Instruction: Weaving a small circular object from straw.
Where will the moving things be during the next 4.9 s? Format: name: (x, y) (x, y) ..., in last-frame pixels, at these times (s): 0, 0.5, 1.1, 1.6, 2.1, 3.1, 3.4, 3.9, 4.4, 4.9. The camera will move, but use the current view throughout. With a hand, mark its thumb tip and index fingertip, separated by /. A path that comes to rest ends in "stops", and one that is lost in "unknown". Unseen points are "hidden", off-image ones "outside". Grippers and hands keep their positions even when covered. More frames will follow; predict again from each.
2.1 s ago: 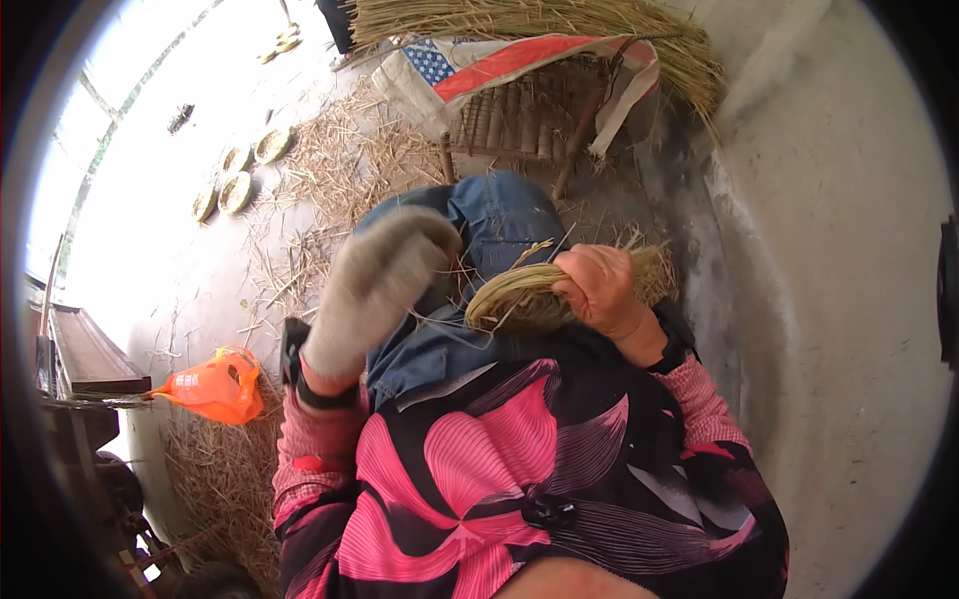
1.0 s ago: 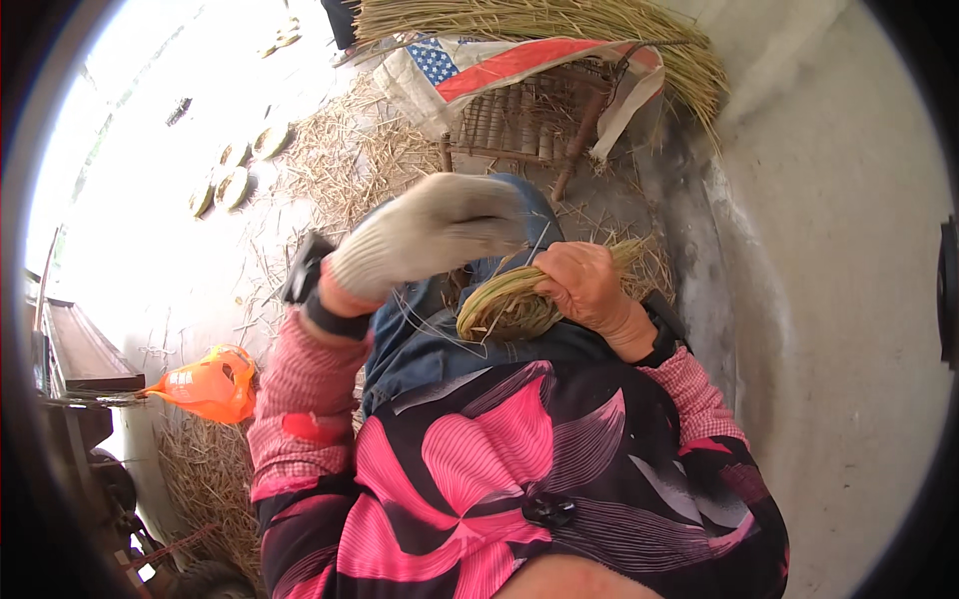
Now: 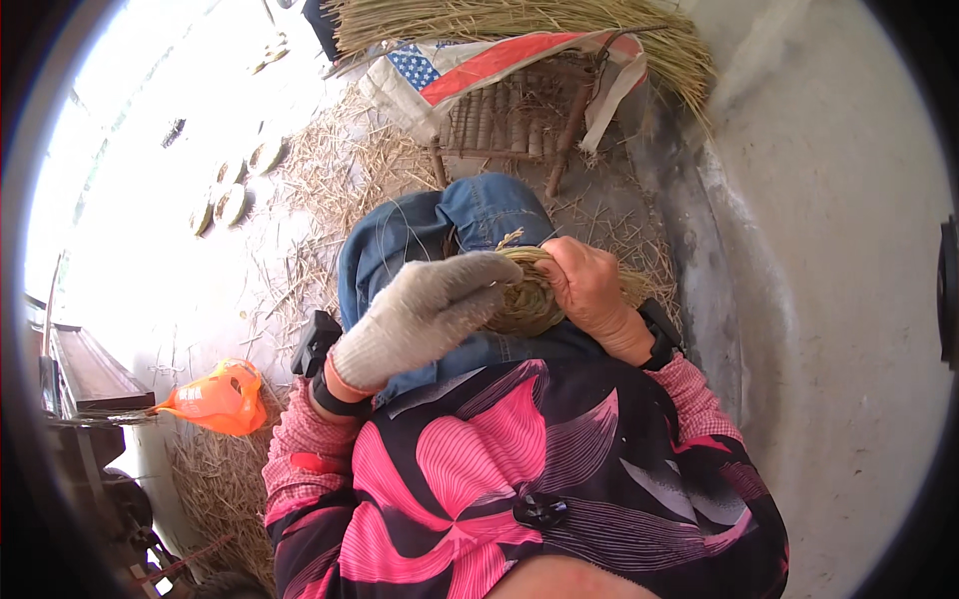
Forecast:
coiled straw disc: (523, 294) (519, 285) (499, 298) (492, 269) (643, 197) (524, 258) (508, 285) (500, 303) (508, 304) (495, 298)
metal needle with thread: hidden hidden (521, 233) (474, 195) hidden hidden (416, 234) hidden hidden hidden
left hand: (492, 297)/(511, 271) (492, 317)/(502, 294) (406, 195)/(407, 174) (459, 139)/(469, 149) (431, 222)/(423, 202) (430, 185)/(440, 190) (414, 244)/(409, 258) (379, 211)/(391, 235) (482, 282)/(470, 263) (431, 274)/(434, 263)
right hand: (534, 263)/(547, 250) (519, 259)/(544, 252) (502, 290)/(526, 262) (493, 266)/(514, 238) (628, 160)/(606, 173) (530, 209)/(537, 208) (505, 249)/(521, 241) (508, 251)/(525, 258) (518, 260)/(530, 249) (513, 253)/(525, 251)

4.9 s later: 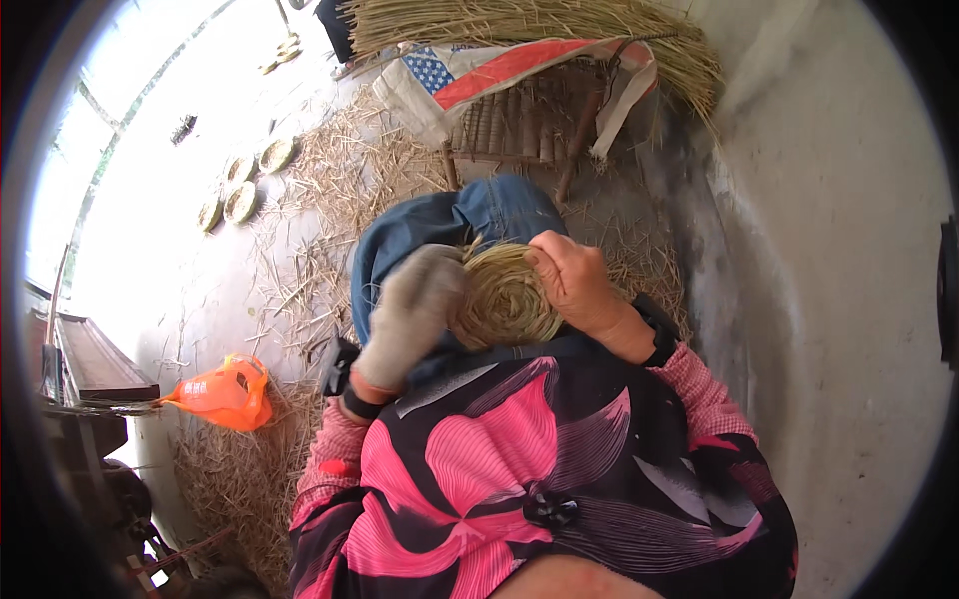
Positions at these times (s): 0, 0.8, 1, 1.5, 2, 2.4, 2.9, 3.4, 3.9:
left hand: (443, 272)/(446, 261) (475, 281)/(480, 265) (479, 278)/(483, 261) (451, 281)/(443, 276) (479, 285)/(473, 269) (462, 275)/(466, 278) (482, 255)/(482, 246) (500, 322)/(521, 285) (410, 196)/(410, 175)
right hand: (524, 252)/(535, 251) (526, 237)/(546, 242) (524, 239)/(544, 243) (526, 242)/(546, 246) (528, 249)/(548, 249) (533, 254)/(544, 244) (524, 262)/(542, 253) (517, 253)/(539, 248) (512, 272)/(538, 252)

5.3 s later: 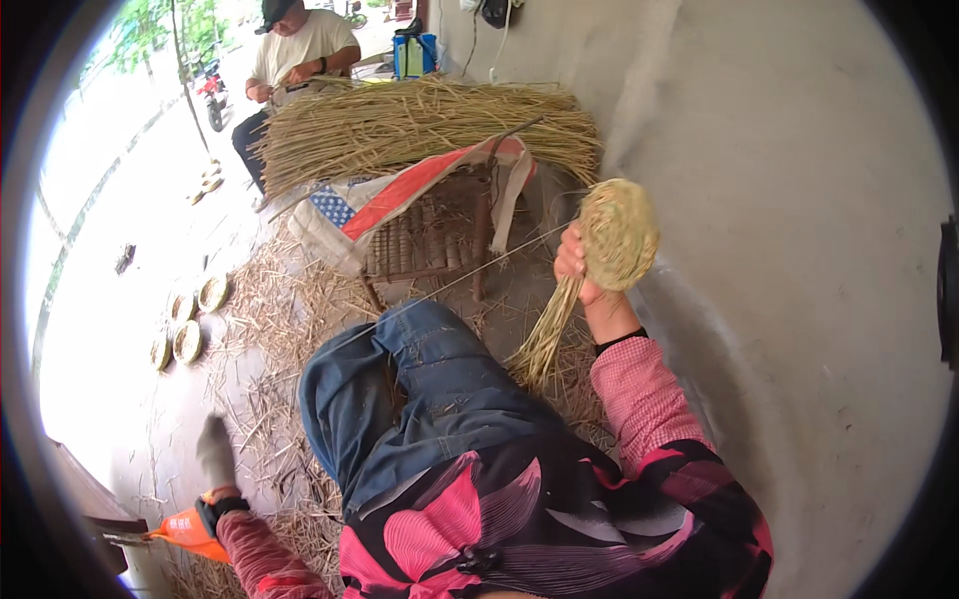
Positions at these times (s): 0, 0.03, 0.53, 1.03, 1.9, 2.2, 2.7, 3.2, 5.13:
coiled straw disc: (617, 234) (634, 232) (638, 185) (603, 185) (444, 390) (440, 409) (450, 418) (445, 413) (451, 388)
left hand: (220, 420)/(220, 423) (210, 429)/(212, 430) (175, 446)/(175, 448) (132, 477)/(120, 466) (369, 371)/(373, 390) (334, 331)/(337, 352) (434, 393)/(426, 382) (418, 394)/(409, 386) (387, 399)/(380, 394)
right hand: (610, 218)/(588, 234) (621, 215)/(600, 228) (637, 178)/(630, 190) (596, 172)/(579, 173) (432, 352)/(455, 345) (425, 366)/(447, 365) (424, 371)/(439, 381) (443, 378)/(462, 373) (443, 351)/(465, 350)

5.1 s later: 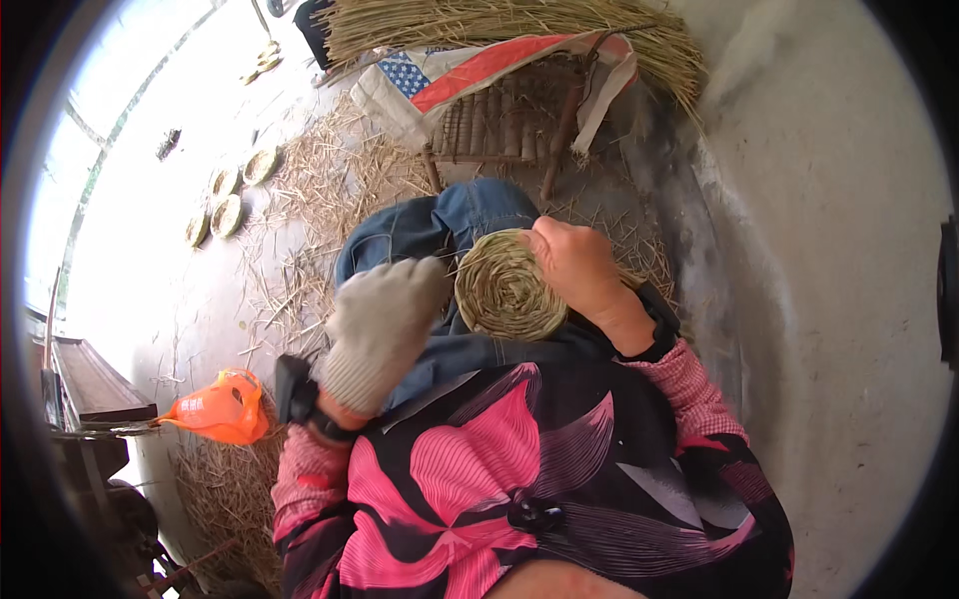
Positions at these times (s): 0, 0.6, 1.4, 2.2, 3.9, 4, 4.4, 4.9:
coiled straw disc: (511, 286) (490, 307) (498, 297) (539, 238) (493, 258) (494, 269) (490, 304) (497, 308)
metal needle with thread: hidden (522, 226) hidden hidden hidden hidden (433, 241) (474, 259)
left hand: (436, 287)/(428, 281) (416, 278)/(430, 250) (444, 317)/(465, 282) (395, 182)/(404, 182) (446, 242)/(453, 213) (395, 200)/(412, 192) (427, 233)/(431, 240) (469, 267)/(462, 258)
right hand: (511, 242)/(535, 246) (506, 278)/(523, 260) (488, 273)/(512, 248) (542, 184)/(535, 187) (490, 202)/(503, 200) (491, 222)/(511, 215) (485, 248)/(509, 254) (489, 248)/(505, 258)

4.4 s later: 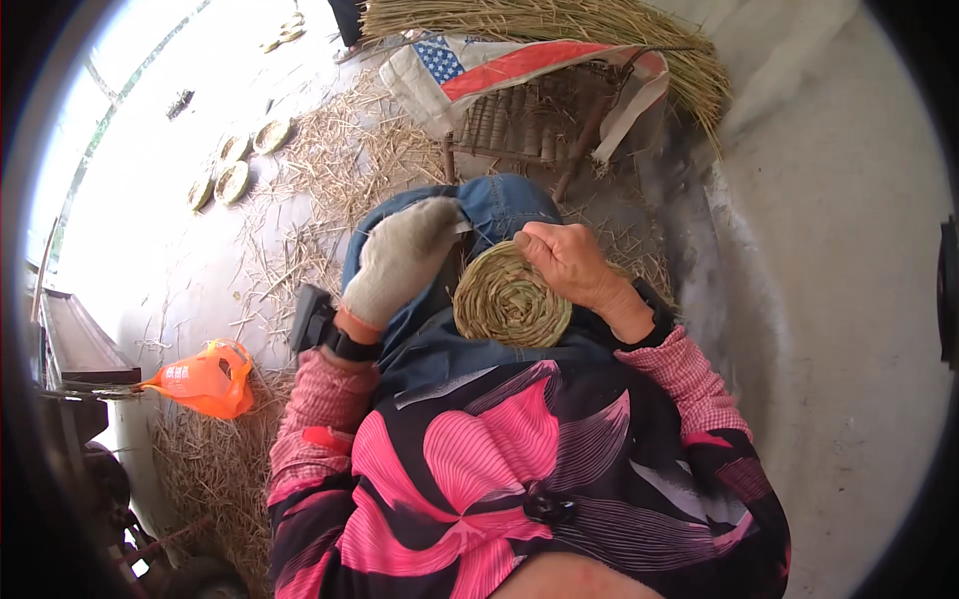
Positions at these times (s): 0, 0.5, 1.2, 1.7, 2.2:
coiled straw disc: (511, 297) (518, 301) (518, 305) (526, 281) (527, 284)
metal needle with thread: (463, 228) (502, 251) hidden hidden hidden
left hand: (460, 218)/(460, 226) (497, 257)/(488, 248) (493, 277)/(488, 268) (318, 234)/(328, 246) (479, 276)/(484, 265)
right hand: (514, 241)/(534, 250) (518, 241)/(529, 254) (537, 263)/(550, 267) (548, 230)/(562, 245) (540, 233)/(555, 247)

